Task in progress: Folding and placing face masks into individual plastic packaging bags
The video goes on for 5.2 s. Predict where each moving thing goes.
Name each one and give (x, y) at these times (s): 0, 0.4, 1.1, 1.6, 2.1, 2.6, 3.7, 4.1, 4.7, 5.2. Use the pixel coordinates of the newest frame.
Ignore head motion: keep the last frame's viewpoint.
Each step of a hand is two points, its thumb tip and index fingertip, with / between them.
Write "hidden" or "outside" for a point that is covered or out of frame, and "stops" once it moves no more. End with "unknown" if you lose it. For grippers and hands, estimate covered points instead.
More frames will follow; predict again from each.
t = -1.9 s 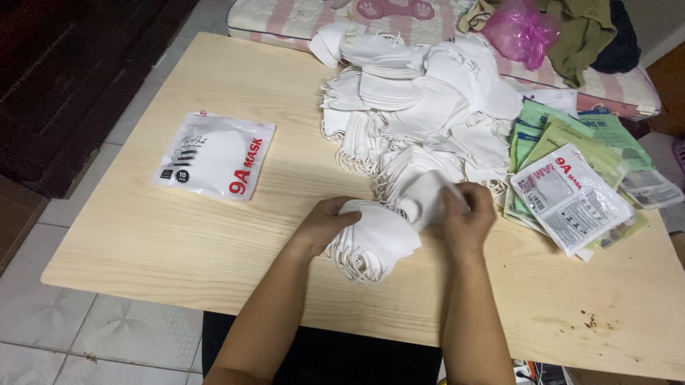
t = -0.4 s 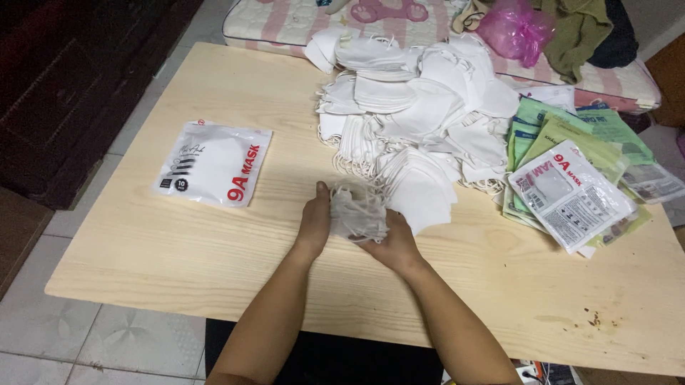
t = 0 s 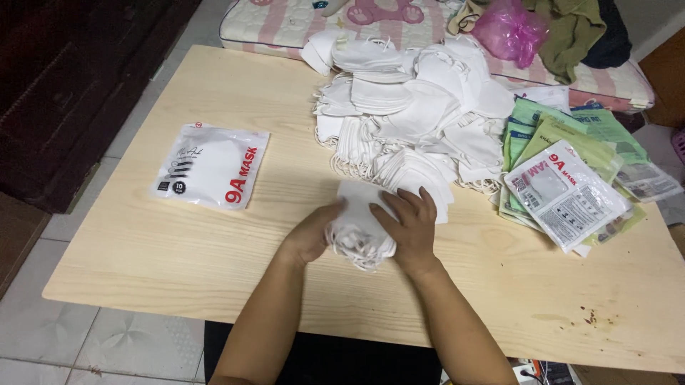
stack of white face masks: (362, 225) (365, 233) (340, 240) (337, 238) (340, 236) (340, 236) (343, 234) (345, 234) stops
left hand: (347, 193)/(362, 198) (354, 229)/(358, 209) (317, 180)/(347, 201) (324, 177)/(340, 211) (326, 177)/(336, 209) (326, 176)/(335, 207) (328, 169)/(349, 192) (329, 172)/(347, 193) stops
right hand: (374, 219)/(369, 205) (388, 220)/(406, 176) (356, 250)/(355, 226) (355, 242)/(359, 214) (355, 244)/(355, 224) (351, 248)/(351, 221) (356, 239)/(354, 219) (350, 246)/(353, 219) (358, 234)/(355, 209) (355, 237)/(351, 213)

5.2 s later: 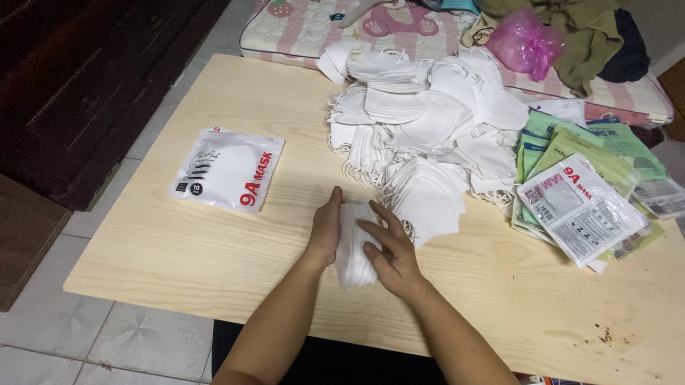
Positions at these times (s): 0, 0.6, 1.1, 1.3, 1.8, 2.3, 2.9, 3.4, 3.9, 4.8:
stack of white face masks: (358, 245) (335, 237) (318, 231) (314, 229) (312, 233) (259, 273) (319, 345) (394, 282) (392, 305) (356, 276)
white 9A mask bag with barcode: (580, 209) (580, 209) (580, 209) (580, 209) (577, 211) (388, 245) (238, 277) (238, 277) (238, 277) (284, 288)
left hand: (342, 185)/(355, 205) (344, 173)/(363, 190) (323, 184)/(346, 204) (318, 185)/(339, 205) (318, 188)/(349, 212) (256, 216)/(291, 227) (329, 299)/(306, 297) (361, 307)/(358, 279) (344, 291)/(345, 272) (338, 288)/(325, 254)
right hand: (365, 245)/(362, 221) (384, 352)/(381, 304) unknown

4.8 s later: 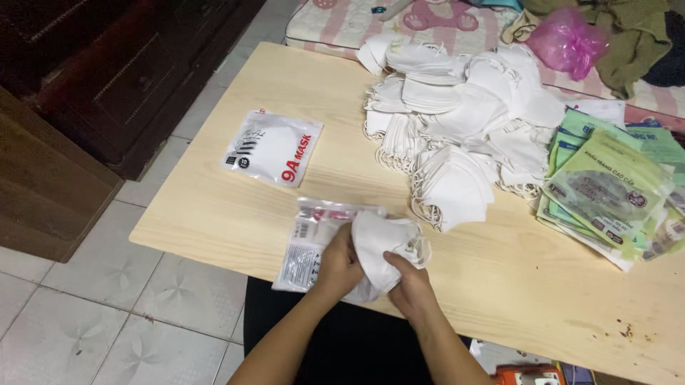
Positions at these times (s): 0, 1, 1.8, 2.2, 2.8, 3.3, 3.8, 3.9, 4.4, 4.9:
white 9A mask bag with barcode: (323, 246) (351, 248) (302, 143) (313, 141) stops
stack of white face masks: hidden hidden (451, 190) (451, 189) (408, 222) (400, 222) (406, 228) (407, 230) (406, 224) (399, 220)
left hand: (369, 253)/(359, 223) (382, 293)/(380, 264) (297, 140)/(254, 138) (399, 185)/(398, 171) (400, 191)/(410, 190) (391, 191)/(398, 193) (392, 193)/(400, 194) (395, 195)/(402, 196) (397, 198)/(399, 197) (391, 193)/(394, 191)
right hand: (383, 254)/(386, 238) (347, 265)/(355, 236) (451, 191)/(473, 175) (457, 194)/(468, 189) (411, 208)/(415, 191) (410, 207)/(410, 196) (413, 210)/(416, 204) (411, 209)/(414, 205) (455, 186)/(470, 173) (463, 189)/(473, 186)

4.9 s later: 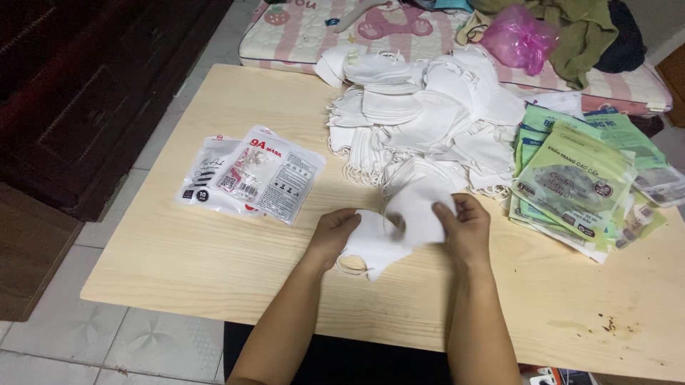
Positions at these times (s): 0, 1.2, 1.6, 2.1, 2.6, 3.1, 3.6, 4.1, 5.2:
left hand: (362, 217)/(365, 214) (362, 216)/(364, 213) (359, 212)/(362, 208) (364, 215)/(368, 211) (372, 226)/(374, 212) (364, 220)/(368, 208) (365, 222)/(369, 211) (356, 214)/(357, 204) (364, 219)/(367, 208)
right hand: (434, 206)/(443, 202) (437, 201)/(445, 198) (408, 216)/(417, 203) (385, 222)/(388, 214) (388, 223)/(390, 211) (438, 206)/(452, 190) (427, 210)/(445, 191) (433, 206)/(438, 201) (423, 207)/(439, 194)

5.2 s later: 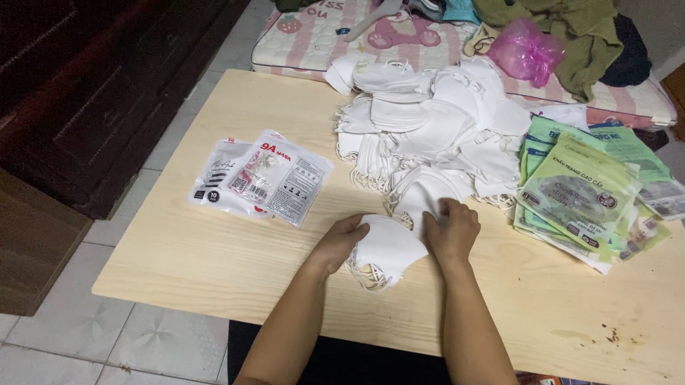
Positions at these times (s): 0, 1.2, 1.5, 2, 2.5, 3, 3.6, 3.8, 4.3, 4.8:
right hand: (428, 214)/(444, 201) (424, 213)/(426, 205) (432, 213)/(454, 195) (434, 211)/(449, 200) (440, 209)/(452, 203) (395, 233)/(399, 223) (438, 210)/(460, 190) (437, 211)/(458, 192) (437, 210)/(451, 195) (433, 210)/(449, 193)

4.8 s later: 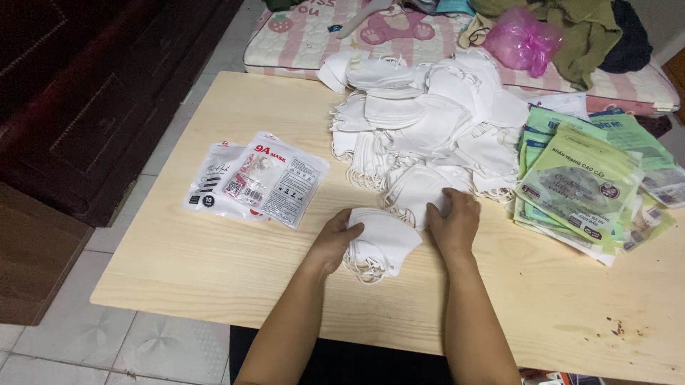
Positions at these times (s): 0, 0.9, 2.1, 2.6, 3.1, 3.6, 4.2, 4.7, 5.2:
right hand: (431, 207)/(446, 189) (405, 221)/(399, 219) (397, 220)/(390, 224) (428, 206)/(449, 184) (463, 197)/(471, 197) (401, 221)/(403, 215) (440, 199)/(444, 197) (448, 199)/(453, 197) (397, 226)/(397, 223)

